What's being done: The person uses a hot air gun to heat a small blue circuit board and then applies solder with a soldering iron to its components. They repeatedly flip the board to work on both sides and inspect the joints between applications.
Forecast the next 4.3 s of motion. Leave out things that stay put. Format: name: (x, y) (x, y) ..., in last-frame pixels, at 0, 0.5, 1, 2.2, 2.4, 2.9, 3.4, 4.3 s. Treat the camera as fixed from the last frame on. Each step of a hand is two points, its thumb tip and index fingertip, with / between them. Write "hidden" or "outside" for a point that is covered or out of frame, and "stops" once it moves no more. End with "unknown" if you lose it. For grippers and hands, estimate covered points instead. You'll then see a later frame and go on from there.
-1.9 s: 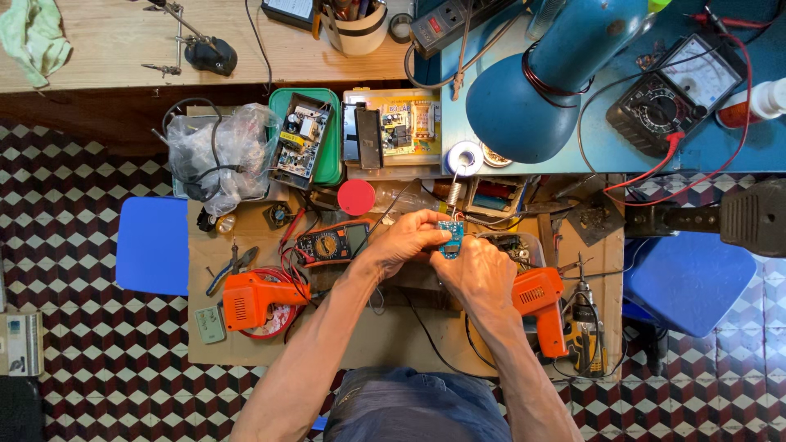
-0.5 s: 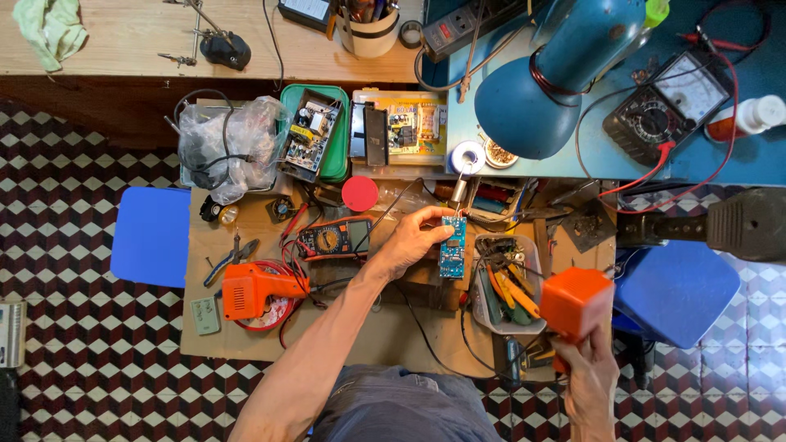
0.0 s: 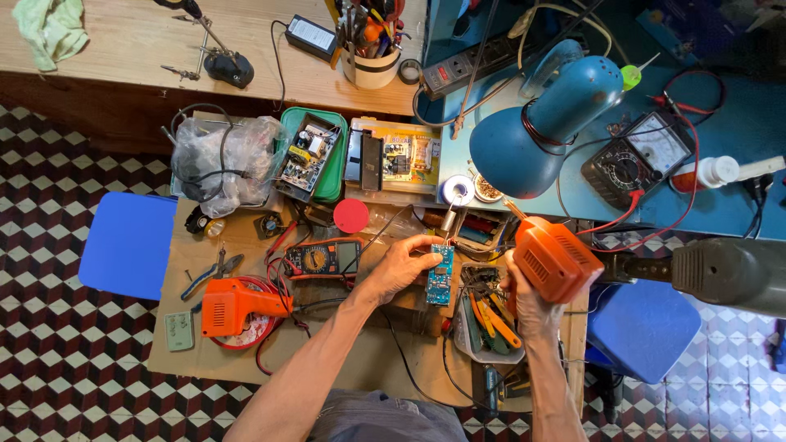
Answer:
orange soldering gun: (554, 260) (538, 245) (538, 246) (527, 313) (513, 318) (507, 309) stops
right hand: (509, 258)/(518, 253) (500, 251)/(525, 241) (498, 253)/(541, 236) (482, 310)/(488, 304) (470, 319)/(476, 323) (466, 317)/(477, 313) (467, 315)/(480, 303) (467, 311)/(478, 302)

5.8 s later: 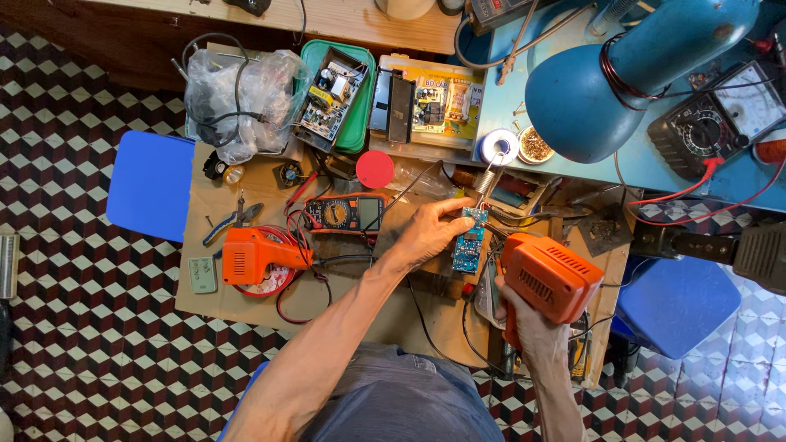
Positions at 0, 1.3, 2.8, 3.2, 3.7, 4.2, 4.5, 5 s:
small blue circuit board: (469, 241) (470, 240) (451, 235) (473, 241) (485, 243) (497, 239) (493, 245) (489, 246)
orange soldering gun: (550, 280) (557, 285) (537, 310) (558, 310) stops
left hand: (470, 224)/(473, 201) (470, 223)/(468, 199) (462, 215)/(460, 198) (472, 225)/(470, 203) (484, 231)/(477, 216) (490, 256)/(491, 230) (480, 262)/(482, 239) (475, 261)/(478, 240)
right hand: (500, 283)/(501, 289) (510, 289)/(512, 288) (546, 314)/(574, 310) (530, 202)/(529, 198) (510, 179)/(503, 185) (519, 253)/(534, 240) (513, 263)/(524, 248) (503, 267)/(515, 252)

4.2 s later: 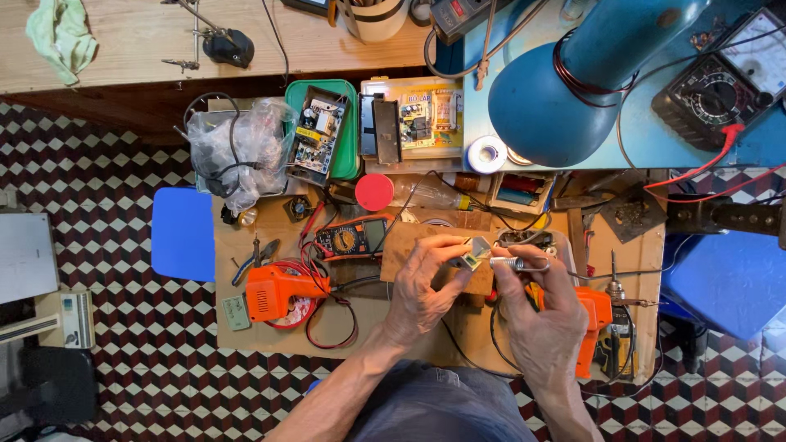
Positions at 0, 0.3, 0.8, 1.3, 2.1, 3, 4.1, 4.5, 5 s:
small blue circuit board: (474, 254) (473, 260) (469, 261) (451, 266) (454, 266) (454, 265) (458, 266) (460, 267) (463, 259)
left hand: (472, 272)/(466, 246) (466, 277)/(462, 254) (460, 277)/(456, 257) (446, 287)/(436, 267) (444, 289)/(442, 269) (446, 288)/(446, 263) (451, 285)/(451, 261) (452, 283)/(454, 258) (469, 270)/(466, 245)
right hand: (497, 268)/(513, 251) (492, 280)/(504, 261) (484, 283)/(497, 265) (481, 299)/(488, 281) (478, 291)/(488, 275) (478, 290)/(489, 274) (467, 295)/(477, 275) (464, 294)/(472, 273) (483, 266)/(495, 247)

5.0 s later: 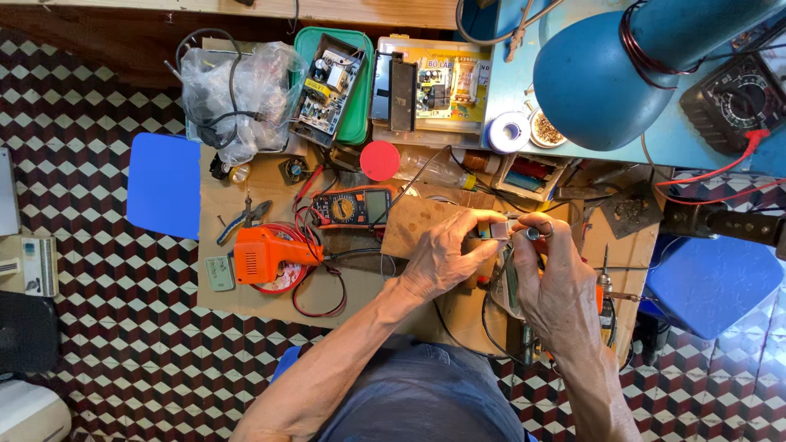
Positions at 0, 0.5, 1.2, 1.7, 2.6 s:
small blue circuit board: (494, 232) (472, 250) (472, 236) stops
orange soldering gun: (597, 296) (597, 296) (597, 296) (597, 296) (579, 303)
left hand: (498, 244)/(497, 218) (484, 226)/(480, 217) (481, 213)/(484, 213) (480, 213)/(482, 212) (476, 211)/(479, 208)
right hand: (516, 241)/(531, 222) (497, 183)/(506, 176) (501, 162)/(499, 161) (503, 163)/(494, 169) (553, 332)/(602, 322)

